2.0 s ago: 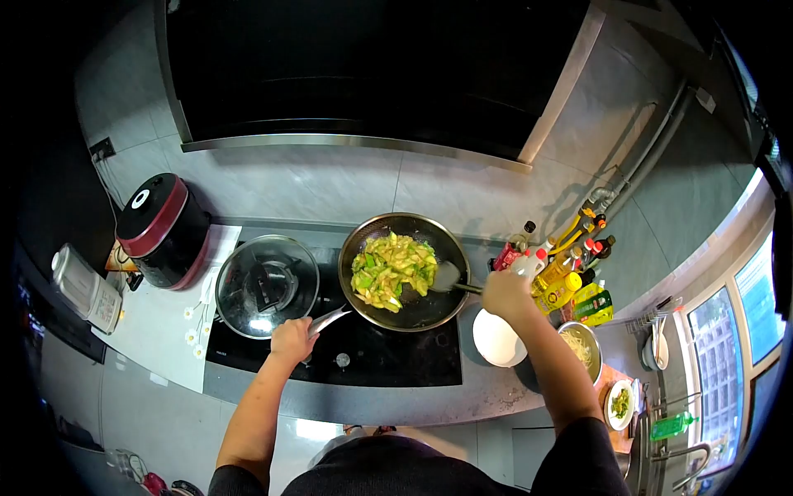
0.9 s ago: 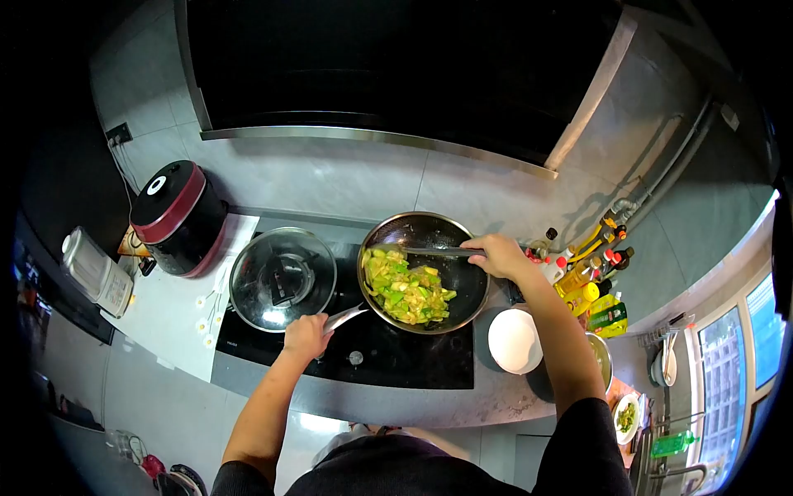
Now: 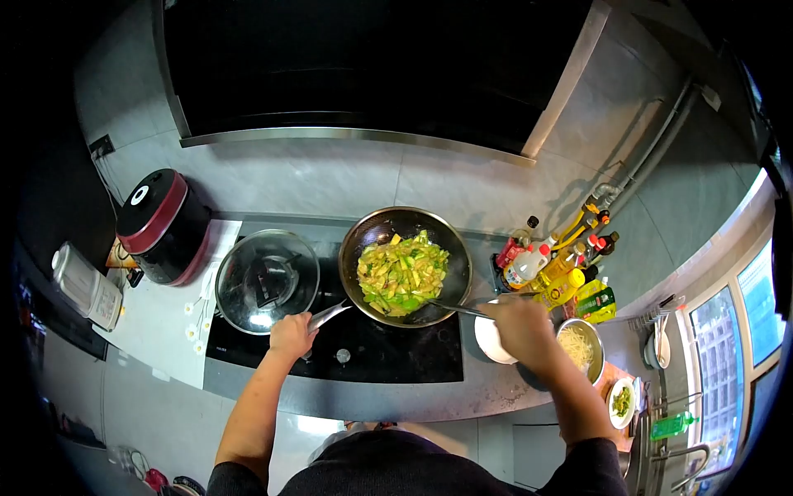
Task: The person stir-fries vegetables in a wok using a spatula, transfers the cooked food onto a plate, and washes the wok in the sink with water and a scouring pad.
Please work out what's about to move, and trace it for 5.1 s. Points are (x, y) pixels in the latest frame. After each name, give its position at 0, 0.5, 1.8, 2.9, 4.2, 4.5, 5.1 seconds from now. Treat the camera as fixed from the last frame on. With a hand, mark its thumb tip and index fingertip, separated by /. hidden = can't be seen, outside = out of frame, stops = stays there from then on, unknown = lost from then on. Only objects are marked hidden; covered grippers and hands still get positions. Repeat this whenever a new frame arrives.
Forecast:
metal spatula: (454, 309) (449, 273) (411, 251) (432, 280) (449, 313) stops
left hand: (317, 333)/(306, 323) (316, 332)/(306, 324) (315, 331)/(306, 323) (314, 333)/(305, 320) (318, 404)/(321, 385) stops
right hand: (504, 318)/(484, 303) (497, 284)/(479, 273) (451, 255)/(449, 247) (477, 320)/(461, 300) (354, 383)/(336, 357) (341, 358)/(339, 354) (338, 360)/(346, 352)

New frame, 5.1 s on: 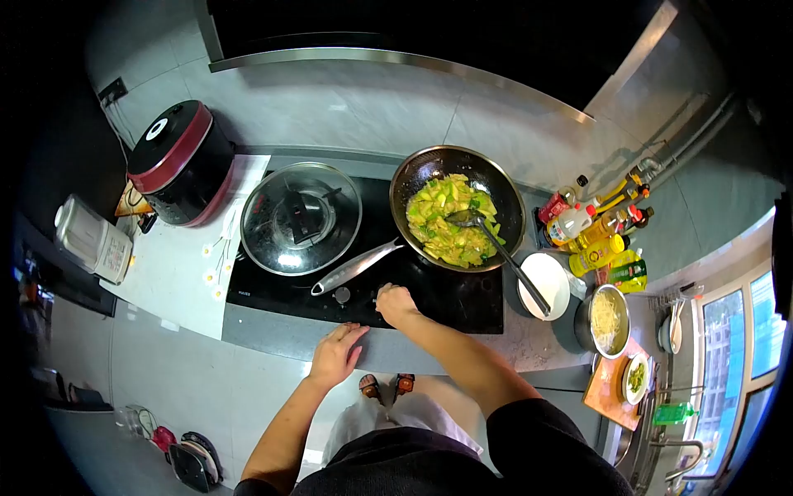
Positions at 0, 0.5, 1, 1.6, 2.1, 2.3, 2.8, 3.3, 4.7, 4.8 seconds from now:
metal spatula: (503, 252) (503, 252) (503, 252) (503, 252) (503, 252) (503, 252) (503, 252) (503, 252) (539, 231) (515, 221)
white deep plate with red mark: (543, 286) (543, 286) (541, 286) (594, 359) (648, 432) (649, 444) (648, 449) (628, 397) (416, 296) (418, 285)
stir-fried green vegetables: (452, 221) (452, 221) (452, 221) (452, 221) (452, 221) (452, 221) (452, 221) (452, 221) (468, 217) (458, 213)
left hand: (358, 348)/(364, 329) (424, 357)/(436, 339) (517, 358)/(514, 337) (583, 354)/(575, 346) (663, 423)/(657, 413) (665, 438)/(659, 429) (664, 441)/(652, 436) (620, 394)/(608, 386) (383, 325)/(374, 315) (386, 313)/(378, 305)
right hand: (378, 304)/(387, 296) (483, 321)/(472, 338) (546, 310)/(538, 309) (594, 385)/(586, 380) (623, 449)/(621, 443) (627, 453)/(626, 450) (629, 462)/(628, 458) (632, 419)/(632, 406) (593, 236)/(587, 230) (565, 229)/(560, 226)

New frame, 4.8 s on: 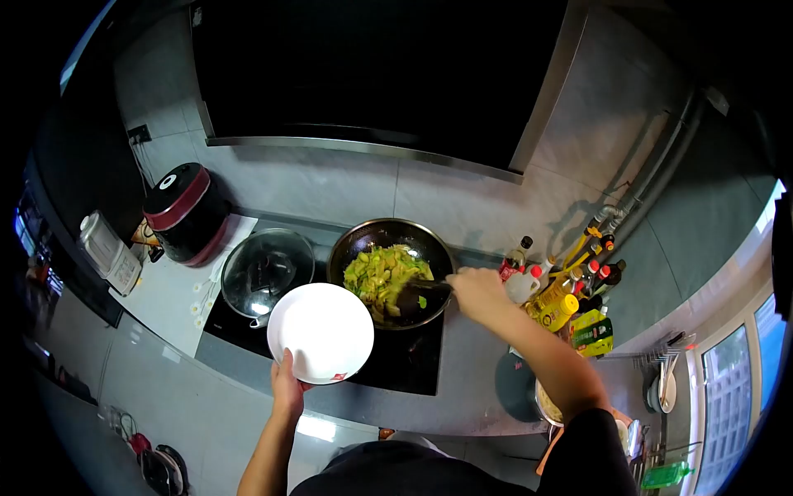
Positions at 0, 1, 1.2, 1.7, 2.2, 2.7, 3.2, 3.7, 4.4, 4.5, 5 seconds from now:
metal spatula: (429, 285) (423, 286) (433, 275) (402, 281) (447, 283) (404, 291) (426, 279) (414, 290) (419, 269) (439, 262) (421, 267)
white deep plate with red mark: (320, 334) (315, 293) (325, 285) (353, 271) (319, 285) (302, 293) (320, 291) (356, 282) (332, 288) (328, 291) (311, 299)
stir-fried green vegetables: (385, 279) (382, 274) (392, 257) (359, 274) (326, 300) (307, 310) (327, 306) (363, 284) (342, 299) (336, 303) (318, 312)
left hand: (284, 348)/(290, 345) (282, 301)/(292, 303) (294, 291)/(300, 294) (315, 276)/(330, 281) (281, 291)/(293, 293) (262, 303)/(275, 305) (284, 298)/(297, 301) (316, 286)/(336, 292) (295, 294)/(309, 297) (292, 298)/(306, 299) (272, 309)/(288, 311)
right hand: (464, 289)/(461, 287) (455, 301)/(449, 315) (467, 297)/(464, 309) (444, 318)/(452, 315) (481, 285)/(487, 285) (425, 308)/(423, 308) (462, 310)/(457, 305) (450, 326)/(448, 304) (471, 304)/(461, 278) (487, 295)/(480, 279) (444, 275)/(445, 272)

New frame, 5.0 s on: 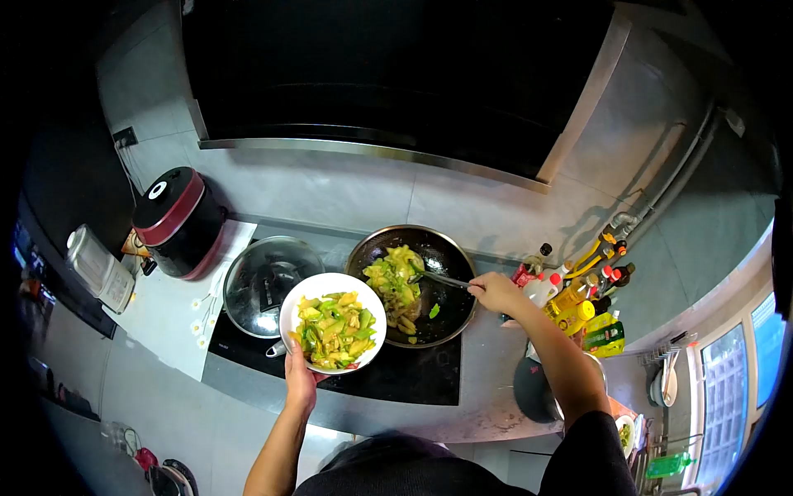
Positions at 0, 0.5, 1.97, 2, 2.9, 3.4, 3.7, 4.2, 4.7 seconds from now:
metal spatula: (442, 279) (431, 308) (440, 293) (447, 291) (432, 295) (440, 289) (439, 316) (429, 298) (426, 308)
white deep plate with red mark: (332, 324) (331, 323) (362, 315) (360, 316) (321, 334) (322, 331) (321, 331) (325, 329) (348, 313)
stir-fried green vegetables: (335, 330) (332, 329) (363, 320) (361, 321) (322, 339) (323, 335) (324, 336) (327, 333) (349, 316)
left hand: (292, 339)/(307, 336) (288, 339)/(303, 335) (320, 327)/(336, 325) (318, 329)/(333, 327) (279, 354)/(297, 346) (281, 350)/(297, 344) (281, 352)/(298, 344) (284, 344)/(302, 339) (304, 327)/(325, 324)
right hand: (471, 291)/(471, 287) (463, 316)/(462, 319) (515, 335)/(510, 311) (518, 332)/(513, 308) (470, 306)/(477, 319) (472, 300)/(475, 300) (473, 321)/(481, 331) (462, 325)/(460, 324) (478, 355)/(476, 332)

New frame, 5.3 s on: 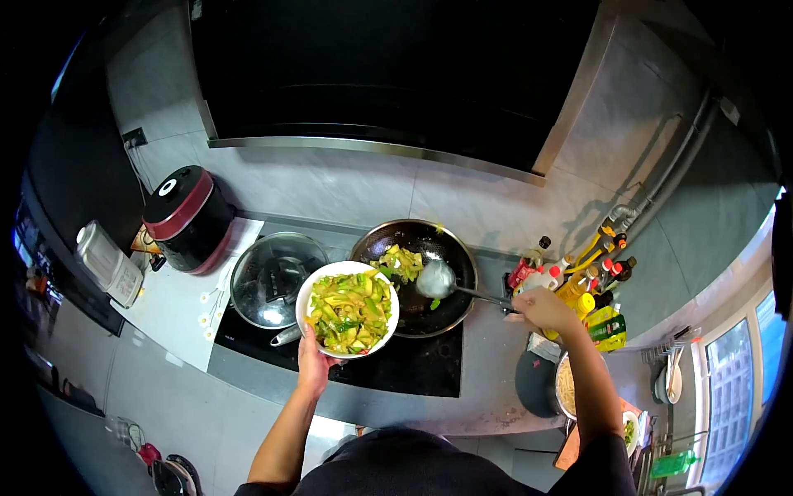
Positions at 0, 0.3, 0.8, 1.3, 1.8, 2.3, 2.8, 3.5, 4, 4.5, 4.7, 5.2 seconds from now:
metal spatula: (468, 291) (441, 271) (418, 267) (472, 304) (417, 286) (432, 290) (465, 282) (441, 307) (420, 287) (434, 278) (431, 298) (454, 300)
left hand: (305, 324)/(324, 320) (299, 329)/(317, 325) (295, 332)/(312, 328) (294, 333)/(312, 329) (293, 335)/(310, 330) (309, 316)/(331, 316) (310, 317)/(329, 313) (295, 329)/(313, 325) (296, 326)/(313, 323) (305, 320)/(326, 319) stops
right hand: (516, 304)/(514, 307) (470, 282)/(472, 283) (454, 286)/(450, 274) (512, 291)/(517, 294) (451, 304)/(449, 302) (481, 331)/(476, 314) (512, 299)/(513, 299) (483, 297)/(494, 308) (450, 299)/(451, 303) (477, 311)/(475, 298) (484, 339)/(480, 320) (488, 316)/(486, 314)

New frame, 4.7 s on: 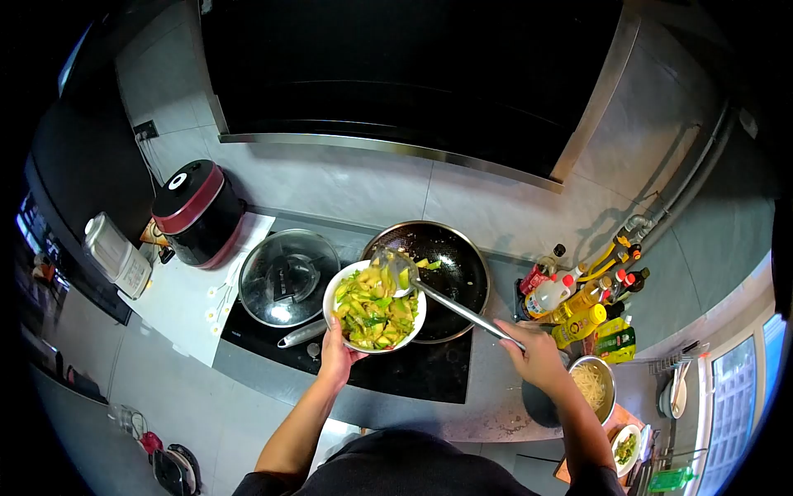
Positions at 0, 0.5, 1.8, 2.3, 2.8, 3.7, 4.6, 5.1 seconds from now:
dark wok with steel handle: (425, 281) (425, 281) (425, 281) (425, 281) (425, 281) (384, 243) (407, 238) (438, 265)
metal spatula: (449, 303) (470, 306) (397, 272) (397, 272) (381, 258) (387, 264) (416, 256) (460, 342)
white deep plate with red mark: (374, 306) (375, 313) (439, 357) (429, 351) stops
stir-fried green vegetables: (375, 306) (376, 315) (438, 357) (428, 355) stops
left hand: (332, 317)/(353, 317) (331, 322)/(351, 322) (410, 344)/(417, 350) (375, 316)/(381, 314) (268, 255)/(260, 228) (280, 268)/(279, 274) (305, 313)/(297, 312) (337, 362)/(329, 355)
right hand: (508, 344)/(504, 326) (509, 322)/(506, 321) (449, 381)/(451, 375) (436, 328)/(448, 325) (356, 231)/(357, 237) (335, 246)/(328, 221) (376, 288)/(373, 255) (446, 408)/(446, 374)

